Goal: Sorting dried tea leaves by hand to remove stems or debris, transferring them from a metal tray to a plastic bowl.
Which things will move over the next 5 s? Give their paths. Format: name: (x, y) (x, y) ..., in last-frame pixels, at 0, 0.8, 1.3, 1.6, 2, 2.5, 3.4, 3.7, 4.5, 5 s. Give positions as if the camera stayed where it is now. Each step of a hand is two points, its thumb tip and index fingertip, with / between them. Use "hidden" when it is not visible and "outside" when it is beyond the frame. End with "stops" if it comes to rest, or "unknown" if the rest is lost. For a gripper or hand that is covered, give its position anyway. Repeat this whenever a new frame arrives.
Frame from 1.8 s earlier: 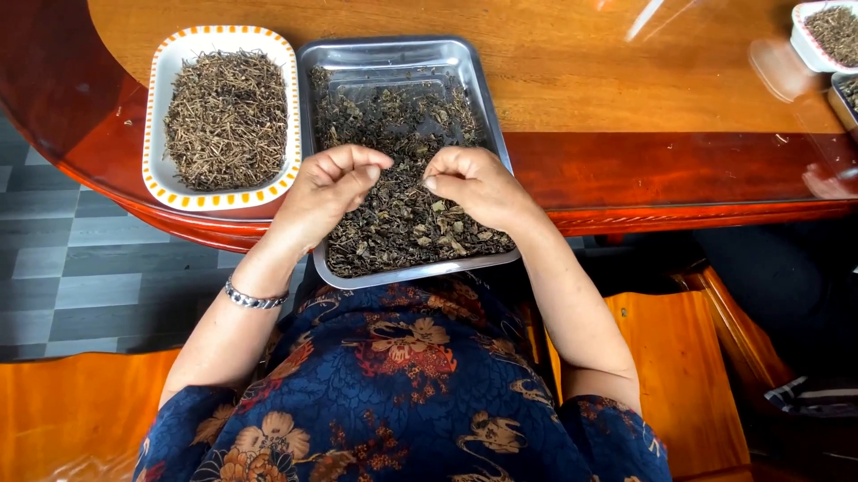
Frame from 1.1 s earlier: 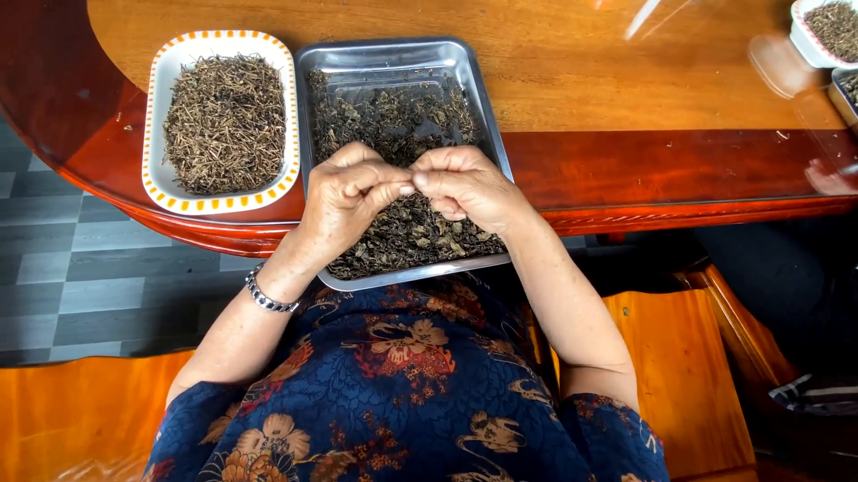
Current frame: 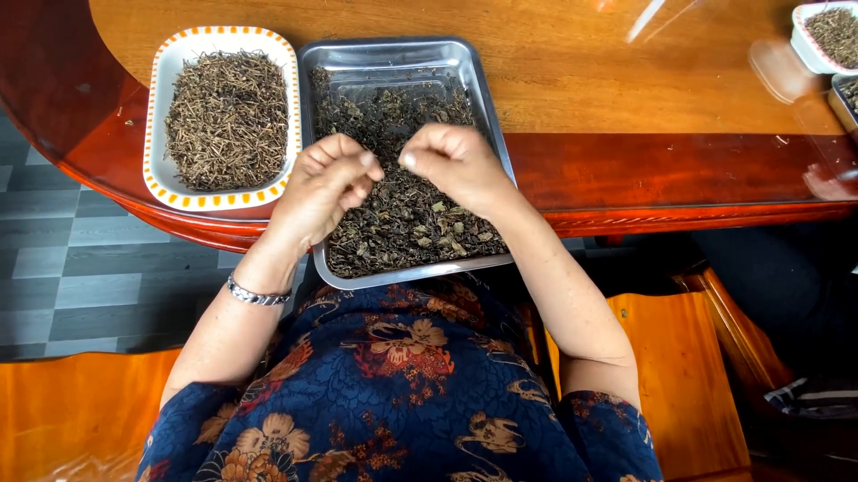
left hand: (370, 156)/(369, 163) (372, 159)/(383, 149) (386, 175)/(390, 160) (349, 153)/(349, 142) (348, 174)/(350, 165) (336, 208)/(340, 203) (351, 186)/(363, 194) (332, 164)/(351, 163) (398, 170)/(410, 171) (427, 182)/(436, 182)
right hand: (406, 151)/(401, 159) (416, 154)/(408, 158) (409, 145)/(408, 158) (406, 159)/(404, 166) (417, 154)/(411, 166) (414, 167)/(412, 167) (432, 148)/(434, 150) (440, 168)/(432, 168) (432, 172)/(425, 169) (457, 147)/(452, 153)

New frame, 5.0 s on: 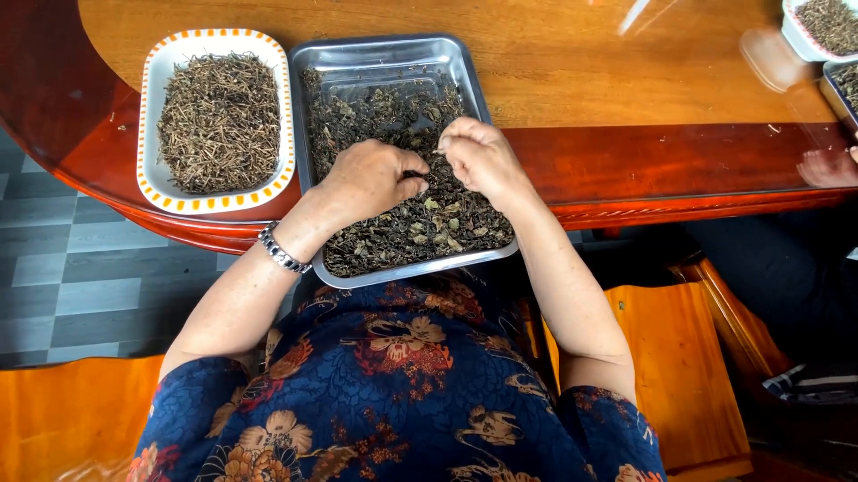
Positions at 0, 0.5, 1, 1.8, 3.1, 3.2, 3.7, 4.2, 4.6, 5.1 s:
left hand: (419, 180)/(428, 180) (395, 168)/(399, 171) (350, 135)/(357, 150) (347, 142)/(364, 137) (396, 166)/(394, 151) (399, 174)/(392, 154) (400, 175)/(390, 167) (368, 124)/(373, 142) (372, 132)/(366, 144) (376, 134)/(368, 147)
right hand: (448, 144)/(443, 151) (455, 143)/(447, 134) (402, 173)/(382, 167) (411, 146)/(410, 149) (410, 173)/(423, 141) (410, 192)/(420, 154) (404, 186)/(405, 174) (398, 130)/(400, 150) (395, 178)/(390, 176) (400, 198)/(395, 199)

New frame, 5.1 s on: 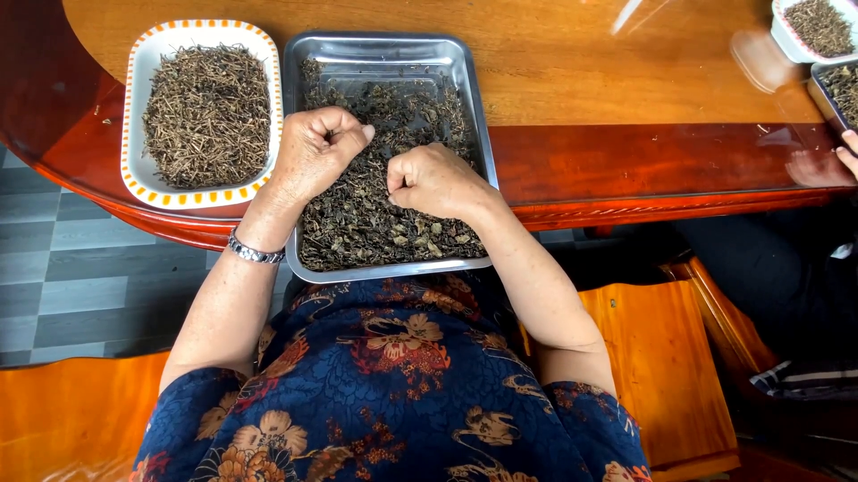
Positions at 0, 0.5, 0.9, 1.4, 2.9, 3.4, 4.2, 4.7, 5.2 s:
small bunch of dried tea stems: hidden hidden hidden hidden hidden hidden hidden (447, 136) (426, 119)
left hand: (369, 131)/(361, 144) (381, 162)/(390, 156) (379, 178)/(387, 177) (352, 122)/(350, 132) (357, 132)/(352, 140) (358, 132)/(351, 141) (360, 134)/(353, 142) (365, 135)/(360, 135) (350, 128)/(365, 123)
right hand: (393, 196)/(389, 197) (407, 143)/(401, 145) (418, 134)/(414, 133) (382, 161)/(370, 165) (412, 132)/(405, 138) (407, 162)/(400, 158) (404, 168)/(401, 169) (434, 119)/(435, 109) (414, 79)/(402, 84)

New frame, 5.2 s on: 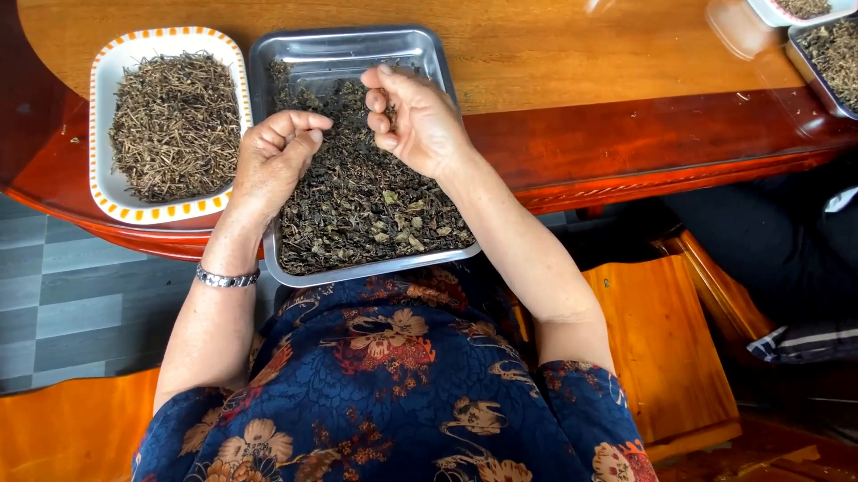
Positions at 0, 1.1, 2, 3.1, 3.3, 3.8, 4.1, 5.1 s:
left hand: (316, 130)/(331, 124) (291, 112)/(309, 105) (295, 113)/(311, 109) (284, 249)/(292, 250) (281, 247)/(285, 257) (293, 203)/(299, 206) (294, 194)/(296, 201) (290, 237)/(300, 230)
right hand: (374, 76)/(363, 81) (326, 175)/(315, 180) (331, 185)/(322, 186) (376, 153)/(363, 146) (378, 153)/(364, 146) (343, 185)/(333, 190) (321, 218)/(319, 207) (347, 225)/(331, 228)

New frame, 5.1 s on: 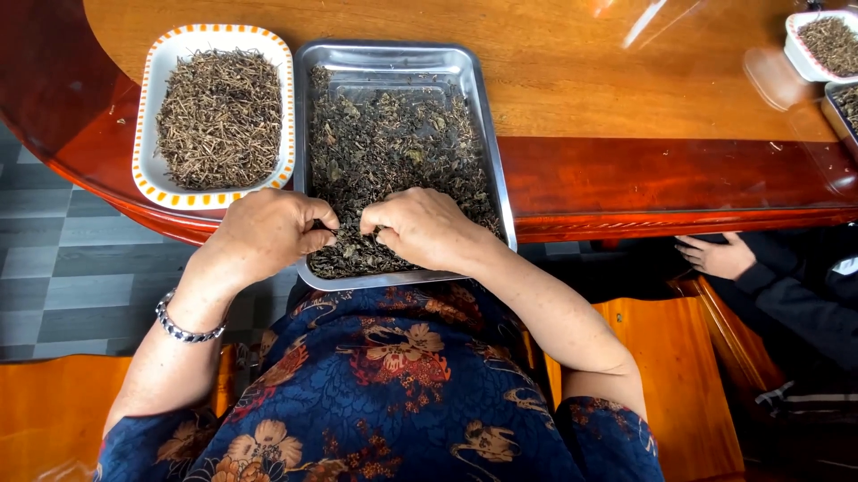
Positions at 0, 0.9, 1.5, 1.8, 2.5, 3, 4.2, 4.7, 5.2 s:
small bunch of dried tea stems: hidden (454, 176) (460, 156) hidden hidden hidden (430, 144) hidden hidden
left hand: (324, 237)/(334, 231) (337, 187)/(339, 196) (363, 170)/(366, 169) (376, 169)/(381, 163) (367, 146)/(375, 139) (373, 155)/(378, 149) (384, 180)/(392, 181) (360, 132)/(365, 157) (365, 133)/(363, 154)
right hand: (382, 231)/(366, 232) (434, 147)/(426, 161) (451, 143)/(456, 129) (428, 125)/(417, 129) (393, 152)/(389, 160) (409, 129)/(411, 142) (419, 117)/(414, 118) (409, 162)/(406, 163) (413, 118)/(420, 139)

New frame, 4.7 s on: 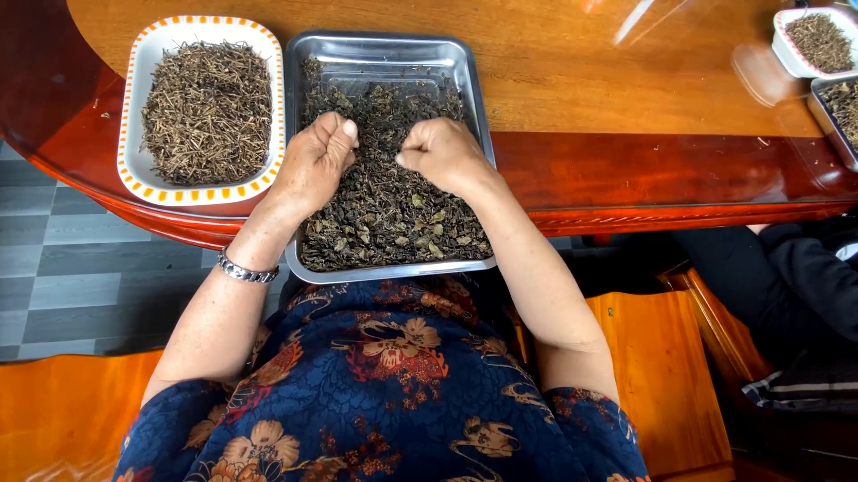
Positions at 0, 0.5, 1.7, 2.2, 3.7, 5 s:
left hand: (353, 126)/(358, 152) (357, 127)/(355, 148) (370, 109)/(393, 100) (385, 114)/(400, 121) (255, 87)/(254, 90) (438, 186)/(446, 175)
right hand: (402, 157)/(400, 158) (406, 112)/(413, 133) (408, 63)/(400, 58) (360, 147)/(381, 66) (462, 168)/(457, 154) (483, 176)/(493, 140)

